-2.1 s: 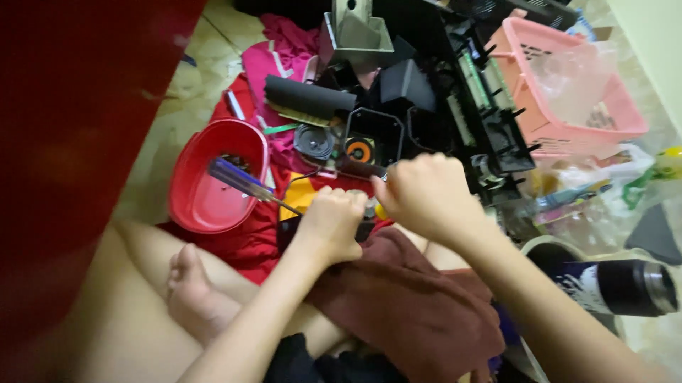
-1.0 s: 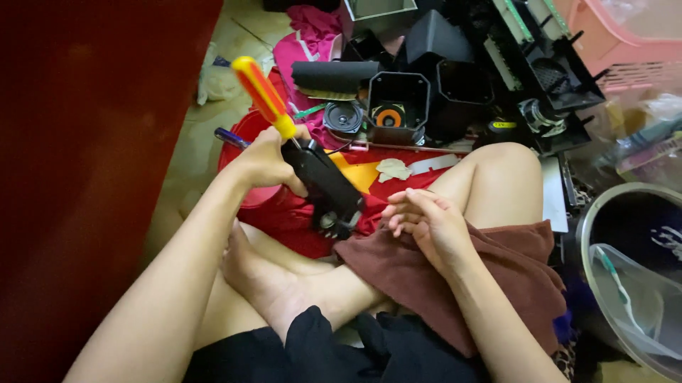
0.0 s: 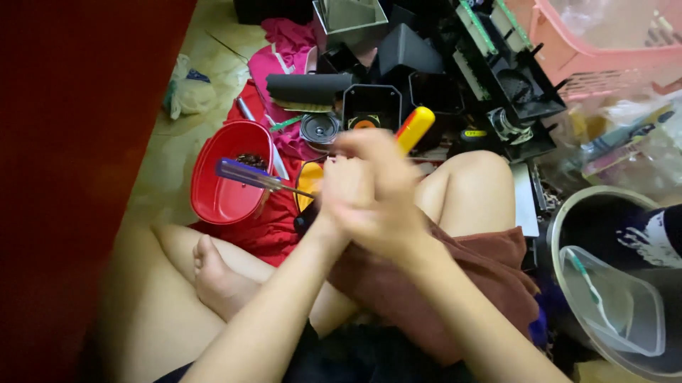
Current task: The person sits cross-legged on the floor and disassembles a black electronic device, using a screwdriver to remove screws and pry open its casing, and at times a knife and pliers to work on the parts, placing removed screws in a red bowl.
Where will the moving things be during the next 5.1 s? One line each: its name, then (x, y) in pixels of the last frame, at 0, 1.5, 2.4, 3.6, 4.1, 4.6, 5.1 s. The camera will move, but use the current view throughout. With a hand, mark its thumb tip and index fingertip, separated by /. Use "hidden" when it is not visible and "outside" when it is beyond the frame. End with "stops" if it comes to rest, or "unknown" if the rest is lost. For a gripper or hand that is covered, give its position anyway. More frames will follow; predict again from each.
yellow and red screwdriver: (411, 132) (369, 190) stops
blue-handled screwdriver: (259, 178) (358, 179) (348, 192) (322, 157) (313, 152) (356, 165) (353, 209)
left hand: (364, 190)/(364, 174) (287, 229)/(288, 207) (288, 232)/(284, 215) (300, 228)/(283, 211) (300, 230)/(284, 210) (265, 205)/(277, 208) (276, 210)/(287, 221)
right hand: (323, 174)/(329, 138) (339, 178)/(359, 172) (352, 193)/(373, 189) (306, 140)/(315, 164) (296, 145)/(311, 164) (343, 171)/(353, 174) (338, 210)/(346, 208)

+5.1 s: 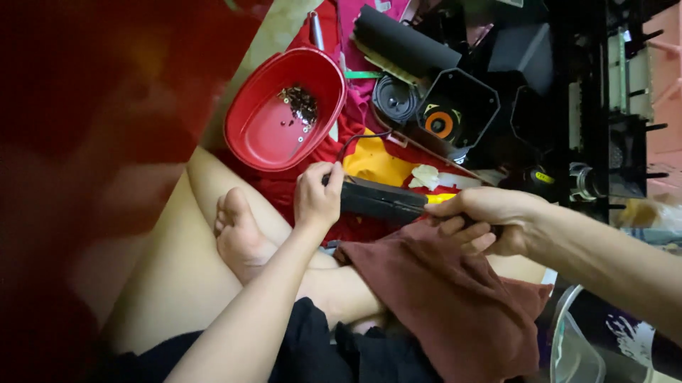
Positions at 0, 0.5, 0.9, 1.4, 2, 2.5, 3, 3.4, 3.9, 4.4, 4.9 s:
black electronic device: (373, 200) (370, 190) (368, 191) (374, 190) (376, 194) (374, 193) (371, 192) (383, 176) (387, 183) stops
blue-handled screwdriver: (453, 218) (439, 217) (422, 219) (453, 213) (443, 224) (438, 233) (437, 237) (423, 239) (436, 253) (444, 258) (438, 257)
red bowl with screws: (286, 110) (286, 110) (286, 110) (286, 110) (286, 110) (286, 110) (286, 110) (286, 110) (331, 93) (268, 25) (258, 13)
left hand: (339, 164)/(343, 179) (327, 162)/(340, 172) (324, 164)/(339, 173) (371, 179)/(346, 173) (373, 188)/(349, 178) (373, 193)/(349, 180) (375, 195)/(354, 176) (375, 195)/(350, 171) (347, 153)/(277, 58) (312, 82)/(226, 16) (358, 81)/(323, 65)
right hand: (430, 209)/(445, 214) (410, 197)/(429, 198) (398, 192)/(409, 195) (429, 192)/(449, 202) (411, 196)/(434, 203) (421, 217)/(444, 225) (432, 236)/(451, 241) (430, 257)/(435, 265) (454, 268)/(451, 276) (470, 261)/(469, 272) (481, 246)/(474, 260)

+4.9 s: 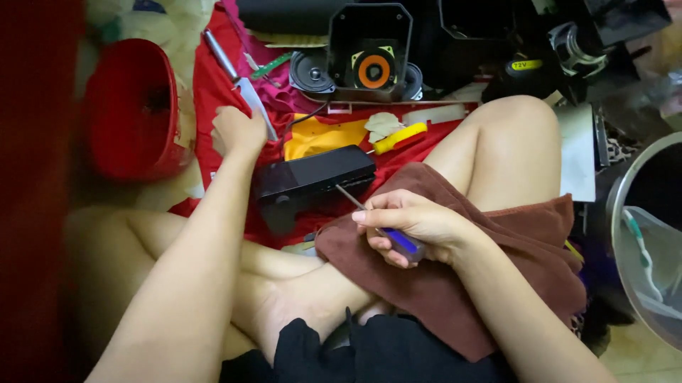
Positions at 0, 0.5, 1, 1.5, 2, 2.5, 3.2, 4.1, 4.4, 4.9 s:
black electronic device: (313, 181) (313, 181) (313, 181) (313, 181) (313, 181) (313, 181) (313, 181) (313, 181) (313, 181) (266, 180)
blue-handled screwdriver: (388, 232) (391, 233) (385, 235) (387, 228) (385, 212) (385, 212) (372, 214) (349, 104) (358, 131) (336, 126)
steel knife: (241, 84) (248, 91) (242, 95) (237, 86) (326, 139) (401, 160) (545, 106) outside (661, 148) (557, 147)
left hand: (261, 112)/(228, 116) (266, 113)/(234, 107) (239, 78)/(210, 78) (227, 69)/(225, 70) (320, 139)/(321, 153) (291, 180)/(320, 190) (336, 259)/(350, 230) (370, 167)/(371, 178) (395, 171)/(370, 190) (362, 147)/(331, 182)
right hand: (358, 215)/(365, 230) (358, 214)/(365, 226) (354, 210)/(360, 222) (352, 209)/(350, 218) (359, 179)/(355, 118) (376, 185)/(384, 180) (454, 109)/(433, 157) (506, 175)/(500, 157) (522, 149)/(484, 206) (467, 145)/(438, 155)

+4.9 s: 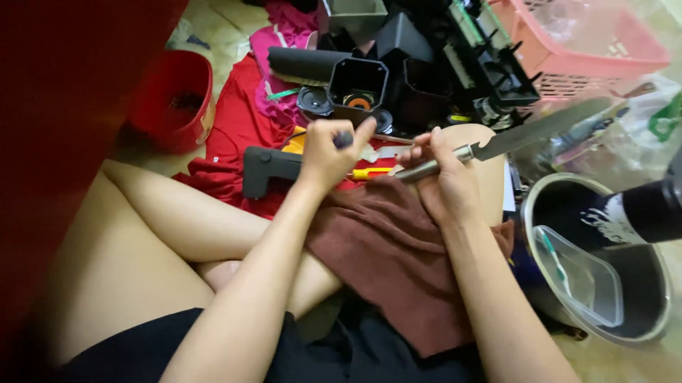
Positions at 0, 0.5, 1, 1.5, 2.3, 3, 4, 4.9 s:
black electronic device: (286, 170) (258, 178) (217, 169) (201, 160) (191, 158) (191, 158) (228, 149) (279, 102)
yellow and red screwdriver: (368, 173) (368, 173) (368, 173) (368, 173) (368, 173) (368, 173) (319, 184) (331, 178)
blue-handled screwdriver: (342, 140) (285, 104) (262, 108) (256, 102) (253, 98) (244, 99) (273, 88) (209, 167)
steel knife: (496, 147) (389, 108) (356, 105) (330, 100) (345, 111) (317, 92) (330, 172) (330, 172)
left hand: (374, 126)/(348, 155) (304, 86)/(298, 120) (278, 94)/(264, 120) (262, 86)/(250, 115) (247, 80)/(245, 108) (242, 81)/(241, 108) (299, 93)/(279, 109) (168, 151)/(186, 162)
right hand: (441, 129)/(422, 138) (359, 111)/(365, 137) (332, 110)/(333, 129) (307, 109)/(311, 127) (317, 114)/(317, 137) (294, 114)/(295, 134) (328, 203)/(327, 183) (313, 184)/(322, 191)

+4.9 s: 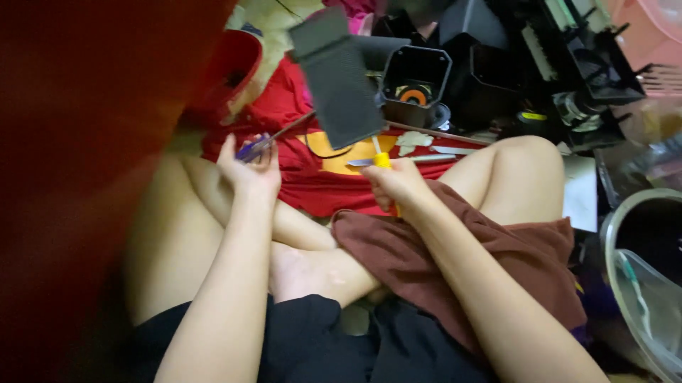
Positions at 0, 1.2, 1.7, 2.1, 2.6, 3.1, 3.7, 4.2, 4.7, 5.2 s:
black electronic device: (336, 80) (279, 80) (249, 111) (230, 154) (225, 178) (226, 179) (224, 178) (224, 182) (218, 181) (234, 157)
yellow and red screwdriver: (384, 165) (357, 172) (347, 182) (338, 200) (333, 202) (335, 201) (333, 203) (334, 206) (331, 211) (359, 193)
blue-handled screwdriver: (264, 144) hidden hidden hidden (292, 151) (294, 155) (294, 148) (297, 152) (290, 165) hidden
left hand: (227, 127)/(243, 138) (350, 139)/(314, 123) (342, 168)/(308, 133) (332, 199)/(323, 195) (319, 210)/(314, 208) (320, 213)/(316, 208) (306, 216)/(312, 191) (308, 227)/(312, 205) (310, 203)/(303, 223) (350, 160)/(326, 162)
right hand: (364, 171)/(373, 180) (348, 174)/(367, 176) (343, 189)/(359, 185) (337, 212)/(349, 197) (334, 216)/(342, 206) (338, 215)/(347, 204) (331, 217)/(349, 213) (331, 228)/(353, 226) (323, 232)/(345, 229) (351, 206)/(340, 143)

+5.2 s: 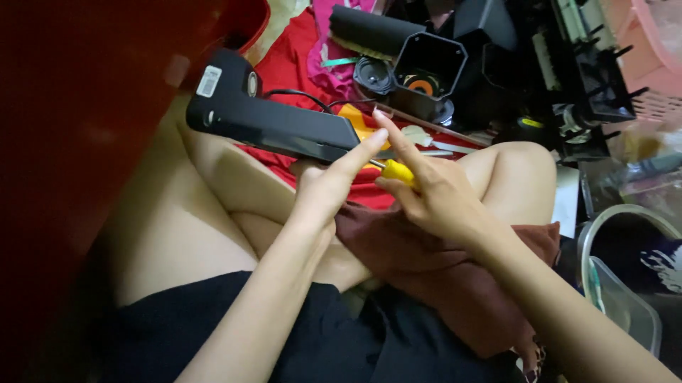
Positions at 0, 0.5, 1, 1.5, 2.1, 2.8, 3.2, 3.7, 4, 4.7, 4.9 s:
black electronic device: (272, 117) (292, 121) (304, 143) (303, 157) (306, 146) (264, 133) (284, 101) (307, 155) (303, 152) (297, 152) (294, 152)
yellow and red screwdriver: (397, 172) (413, 185) (416, 196) (400, 199) (455, 203) (521, 207) (518, 209) (454, 180) (387, 168) (330, 144) (307, 154)
blue-handled screwdriver: hidden hidden hidden (372, 160) (351, 127) (323, 99) (325, 67) (326, 90) (312, 90) stops
left hand: (395, 136)/(354, 137) (410, 154)/(377, 149) (399, 185)/(373, 179) (277, 123)/(303, 130) (305, 136)/(313, 130) (263, 136)/(268, 125) (287, 109)/(287, 92) (332, 172)/(337, 169) (292, 189)/(291, 173) stops
right hand: (380, 186)/(380, 118) (399, 197)/(383, 162) (398, 206)/(381, 160) (388, 213)/(383, 194) (452, 209)/(446, 225) (525, 210)/(510, 223) (523, 210)/(506, 221) (467, 197)/(452, 183) (398, 170)/(401, 157) (335, 150)/(334, 138) (316, 154)/(312, 146)

